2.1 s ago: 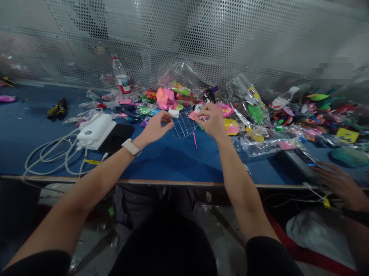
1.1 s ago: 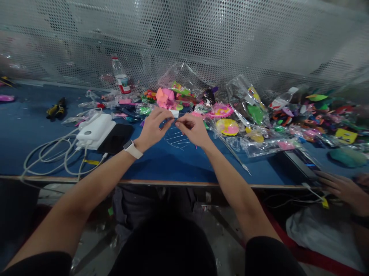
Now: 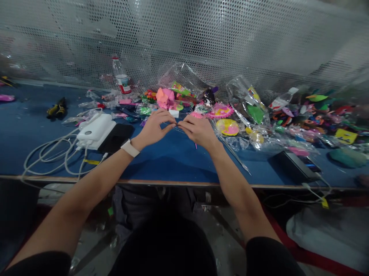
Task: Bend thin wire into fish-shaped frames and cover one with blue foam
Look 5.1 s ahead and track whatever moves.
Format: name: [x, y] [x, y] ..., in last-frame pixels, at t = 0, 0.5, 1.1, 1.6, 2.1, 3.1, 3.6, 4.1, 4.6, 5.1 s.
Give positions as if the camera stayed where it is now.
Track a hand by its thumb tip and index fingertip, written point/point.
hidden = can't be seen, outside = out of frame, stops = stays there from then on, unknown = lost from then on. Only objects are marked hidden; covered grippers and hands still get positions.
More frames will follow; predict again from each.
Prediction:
fish-shaped wire grid frame: [181, 132] [182, 131] [183, 139] [183, 138] [181, 132] [182, 133] [183, 136] [181, 140] stops
left hand: [178, 124]/[176, 126] [176, 125]/[174, 128] [177, 126]/[177, 125] [177, 126]/[176, 125] [173, 122]/[172, 127] [175, 125]/[174, 127] [175, 124]/[174, 125] [174, 122]/[177, 123] [174, 127]/[174, 129] [173, 131]/[171, 135]
right hand: [178, 126]/[177, 128] [178, 125]/[177, 128] [179, 126]/[179, 127] [178, 126]/[178, 126] [176, 127]/[173, 128] [178, 127]/[175, 128] [177, 125]/[175, 124] [175, 124]/[175, 123] [176, 129]/[174, 131] [174, 131]/[170, 134]

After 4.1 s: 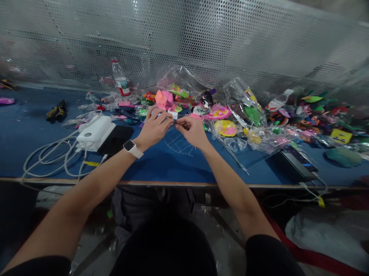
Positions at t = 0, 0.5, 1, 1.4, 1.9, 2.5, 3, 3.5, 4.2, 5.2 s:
fish-shaped wire grid frame: [179, 141] [180, 141] [181, 140] [181, 140] [181, 140] [178, 139] [174, 135] [173, 135] [176, 130] [173, 126]
left hand: [172, 123]/[175, 125] [173, 128]/[173, 131] [172, 132]/[170, 137] [172, 124]/[171, 125] [173, 126]/[171, 128] [170, 125]/[169, 127] [172, 123]/[170, 121] [173, 122]/[168, 126] [174, 131]/[171, 130] [169, 127]/[164, 124]
right hand: [174, 126]/[174, 125] [175, 130]/[172, 132] [172, 133]/[169, 135] [174, 127]/[173, 126] [173, 128]/[173, 129] [176, 127]/[175, 126] [176, 122]/[179, 124] [175, 121]/[181, 123] [181, 115]/[187, 117] [188, 113]/[181, 120]

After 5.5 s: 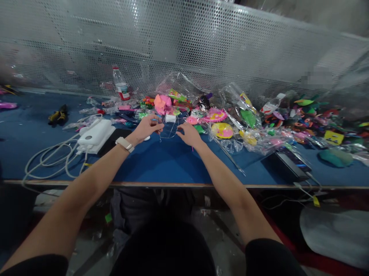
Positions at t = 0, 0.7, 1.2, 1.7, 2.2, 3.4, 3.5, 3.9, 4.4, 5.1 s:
fish-shaped wire grid frame: [168, 130] [170, 151] [168, 149] [168, 152] stops
dark blue cutting pliers: hidden hidden hidden hidden hidden [128, 100] [122, 90] [159, 91] [176, 104] [157, 116]
thin wire strand: hidden hidden hidden hidden hidden [214, 138] [207, 131] [187, 98] [196, 106] [188, 113]
left hand: [165, 125]/[160, 123] [168, 144]/[166, 145] [168, 140]/[160, 144] [163, 135]/[153, 139] [142, 127]/[138, 120] [123, 106]/[123, 99] [120, 102]/[121, 94] [149, 117]/[158, 111] [157, 126]/[168, 126] [161, 122]/[158, 107]
right hand: [176, 132]/[176, 129] [179, 129]/[178, 130] [182, 125]/[181, 126] [224, 147]/[227, 149] [227, 147]/[228, 150] [219, 139]/[215, 140] [207, 134]/[206, 137] [192, 89]/[179, 107] [198, 96]/[184, 109] [157, 131]/[162, 123]

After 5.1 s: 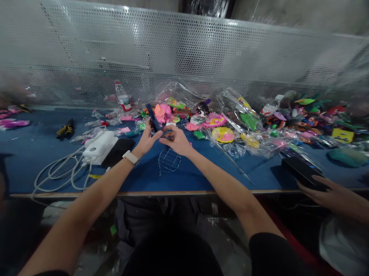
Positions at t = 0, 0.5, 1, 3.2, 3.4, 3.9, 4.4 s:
dark blue cutting pliers: [157, 125] [159, 123] [163, 127] [161, 126] [164, 125] [168, 128] [170, 130]
thin wire strand: [187, 120] [182, 125] [174, 124] hidden hidden hidden hidden
left hand: [162, 130]/[158, 116] [163, 135]/[160, 120] [167, 134]/[162, 128] [165, 133]/[161, 129] [166, 133]/[162, 130] [168, 135]/[164, 131] [169, 137]/[167, 134]
right hand: [158, 140]/[162, 132] [182, 120]/[179, 126] [174, 127]/[171, 127] [174, 119]/[174, 119] [172, 125]/[172, 126] [178, 124]/[173, 116] [176, 125]/[170, 122]

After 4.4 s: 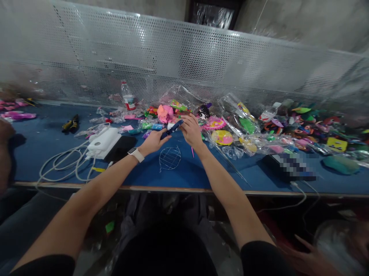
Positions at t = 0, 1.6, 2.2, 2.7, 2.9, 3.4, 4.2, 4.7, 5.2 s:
dark blue cutting pliers: [172, 129] hidden [134, 123] stops
right hand: [178, 125]/[172, 122] [175, 127]/[171, 126] [171, 129]/[169, 130] [177, 126]/[172, 126] [179, 126]/[175, 127] [171, 130]/[169, 133] [176, 133]/[174, 136] [177, 151]/[180, 150] [178, 150]/[178, 151]

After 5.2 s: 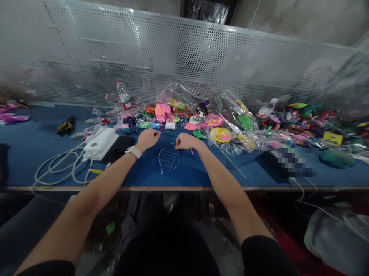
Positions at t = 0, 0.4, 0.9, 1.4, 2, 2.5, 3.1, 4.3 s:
fish-shaped wire grid frame: [169, 158] [170, 151] [163, 132] [160, 130] [163, 130] stops
left hand: [161, 132]/[159, 140] [172, 138]/[169, 142] [153, 115]/[154, 121] [149, 112]/[151, 116] [161, 121]/[161, 121] [160, 121]/[163, 118] [158, 120]/[162, 118] [158, 120]/[161, 122]
right hand: [177, 149]/[178, 150] [174, 135]/[175, 136] [176, 126]/[169, 124] [174, 126]/[169, 126] [175, 126]/[169, 126] [175, 124]/[171, 124] [174, 123]/[171, 125] [171, 124]/[167, 125]

